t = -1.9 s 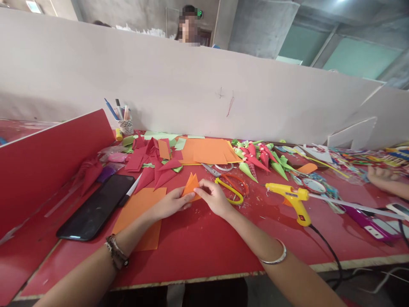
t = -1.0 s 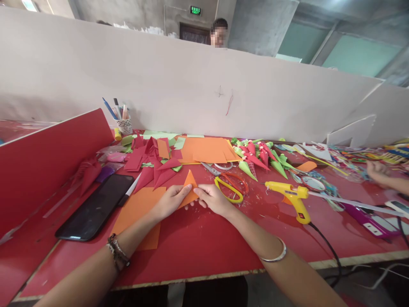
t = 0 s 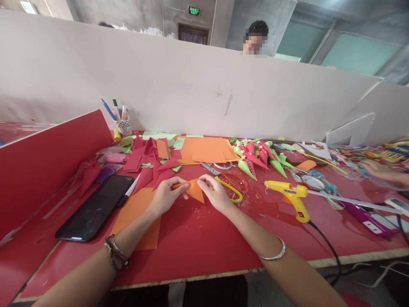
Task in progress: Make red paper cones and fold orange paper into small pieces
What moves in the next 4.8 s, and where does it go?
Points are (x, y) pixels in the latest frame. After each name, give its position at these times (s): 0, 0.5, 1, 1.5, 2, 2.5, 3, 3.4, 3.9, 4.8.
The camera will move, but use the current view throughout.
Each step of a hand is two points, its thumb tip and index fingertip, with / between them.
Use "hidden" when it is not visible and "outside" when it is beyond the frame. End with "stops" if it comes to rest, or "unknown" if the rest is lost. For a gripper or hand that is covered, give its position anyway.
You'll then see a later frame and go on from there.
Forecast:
small folded orange paper piece: (194, 189) (188, 199) (190, 194) (188, 196) (190, 183) (193, 184) (197, 188) (195, 187) (193, 185) (195, 183)
left hand: (191, 185)/(189, 189) (191, 189)/(186, 197) (192, 192)/(187, 196) (190, 187)/(185, 195) (184, 178)/(185, 185) (187, 184)/(189, 195) (193, 191)/(189, 202) (191, 187)/(186, 203) (189, 184)/(181, 197) (193, 191)/(194, 205)
right hand: (198, 181)/(198, 186) (191, 194)/(195, 200) (191, 200)/(193, 201) (197, 186)/(193, 182) (188, 203)/(187, 180) (196, 189)/(190, 184) (195, 187)/(199, 191) (196, 185)/(198, 176) (201, 185)/(196, 170) (197, 184)/(201, 185)

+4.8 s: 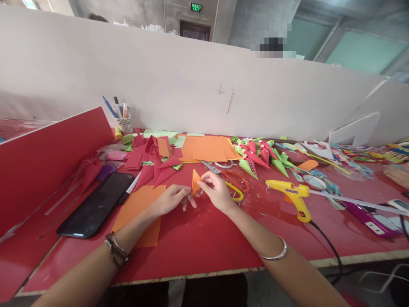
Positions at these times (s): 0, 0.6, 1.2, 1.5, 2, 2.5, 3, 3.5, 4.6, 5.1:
small folded orange paper piece: (196, 182) (196, 178) (194, 181) (193, 182) (195, 178) (198, 181) (190, 184) (189, 199) (190, 187) (198, 166)
left hand: (194, 189)/(194, 204) (194, 188)/(195, 197) (194, 189)/(190, 199) (196, 191)/(193, 201) (194, 187)/(190, 200) (194, 188)/(188, 203) (191, 185)/(189, 192) (196, 192)/(183, 204) (193, 189)/(185, 198) (181, 175)/(182, 170)
right hand: (198, 182)/(202, 183) (198, 181)/(200, 177) (195, 186)/(199, 191) (194, 187)/(197, 193) (197, 183)/(198, 198) (193, 190)/(195, 204) (195, 186)/(196, 196) (198, 196)/(203, 200) (198, 187)/(206, 196) (208, 173)/(204, 178)

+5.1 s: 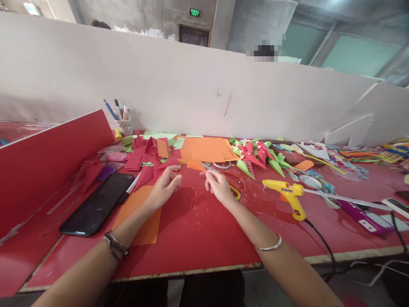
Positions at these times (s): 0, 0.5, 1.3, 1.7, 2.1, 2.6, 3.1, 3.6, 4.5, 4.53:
orange paper sheet: (140, 214) (142, 215) (176, 225) (191, 236) (190, 223) (187, 223) stops
left hand: (180, 175)/(181, 171) (151, 235)/(149, 204) (181, 257)/(192, 235) (176, 251)/(184, 217) (181, 235)/(181, 206) (184, 238)/(181, 207) (183, 238)/(179, 204) (182, 239)/(179, 204) (180, 248)/(192, 229) (180, 248)/(191, 229)
right hand: (206, 173)/(202, 178) (208, 172)/(204, 176) (199, 244)/(192, 244) (213, 244)/(210, 247) (193, 226)/(195, 230) (184, 211)/(188, 214) (183, 208)/(189, 212) stops

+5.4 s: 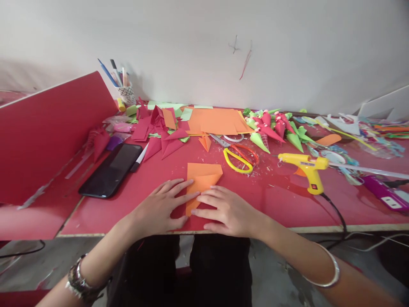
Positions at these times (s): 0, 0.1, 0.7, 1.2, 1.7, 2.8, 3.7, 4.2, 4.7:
orange paper sheet: (201, 183) (201, 183) (201, 183) (203, 189) (199, 203) (207, 199) (205, 193) stops
left hand: (186, 215)/(198, 193) (185, 215)/(199, 194) (183, 215)/(198, 190) (200, 228)/(201, 194) (198, 233)/(206, 202) (192, 219)/(199, 213) (192, 202)/(182, 208) (182, 199)/(188, 187) (169, 209)/(195, 206)
right hand: (205, 227)/(194, 213) (208, 219)/(198, 206) (228, 181)/(222, 171) (209, 201)/(204, 191) (217, 235)/(207, 203) (217, 217)/(206, 207) (210, 200)/(212, 198) (210, 199)/(212, 196) (211, 199)/(214, 194)

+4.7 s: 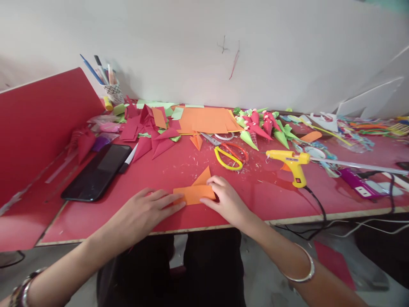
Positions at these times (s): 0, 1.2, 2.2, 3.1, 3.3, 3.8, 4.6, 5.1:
orange paper sheet: (197, 191) (199, 190) (203, 194) (198, 194) (197, 194) (188, 190) stops
orange paper strip: hidden hidden hidden (210, 197) (209, 197) (211, 193) (218, 196) (224, 187)
left hand: (160, 209)/(187, 205) (149, 212)/(179, 207) (194, 199)/(197, 194) (193, 190)/(196, 178) (194, 194)/(198, 179) (195, 198)/(199, 182) (200, 223)/(209, 200) (209, 211)/(206, 196)
right hand: (203, 197)/(205, 193) (235, 202)/(221, 201) (210, 177)/(197, 184) (206, 178)/(203, 176) (208, 179)/(205, 176) (212, 186)/(208, 175) (222, 196)/(218, 176) (226, 187)/(218, 170)

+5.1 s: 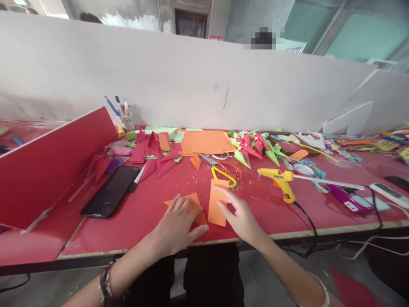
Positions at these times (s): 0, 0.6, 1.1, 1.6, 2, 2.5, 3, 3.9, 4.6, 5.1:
orange paper sheet: (190, 207) (185, 206) (185, 212) (188, 219) (187, 209) (187, 210) (187, 209) (187, 212) stops
orange paper strip: (218, 202) (161, 141) stops
left hand: (206, 225)/(204, 211) (161, 149)/(156, 159) (163, 197)/(190, 187) (179, 221)/(184, 222) (177, 222)/(182, 219) (173, 211)/(165, 220) (173, 208)/(164, 218) (172, 229)/(193, 211) (167, 233)/(190, 208) (166, 233)/(190, 211)
right hand: (220, 202)/(214, 187) (187, 218)/(189, 185) (201, 203)/(188, 207) (202, 215)/(192, 216) (200, 219)/(198, 224) (200, 211)/(207, 220) (200, 206)/(207, 217) (199, 207)/(209, 211) (181, 236)/(172, 226) (208, 227)/(202, 216)

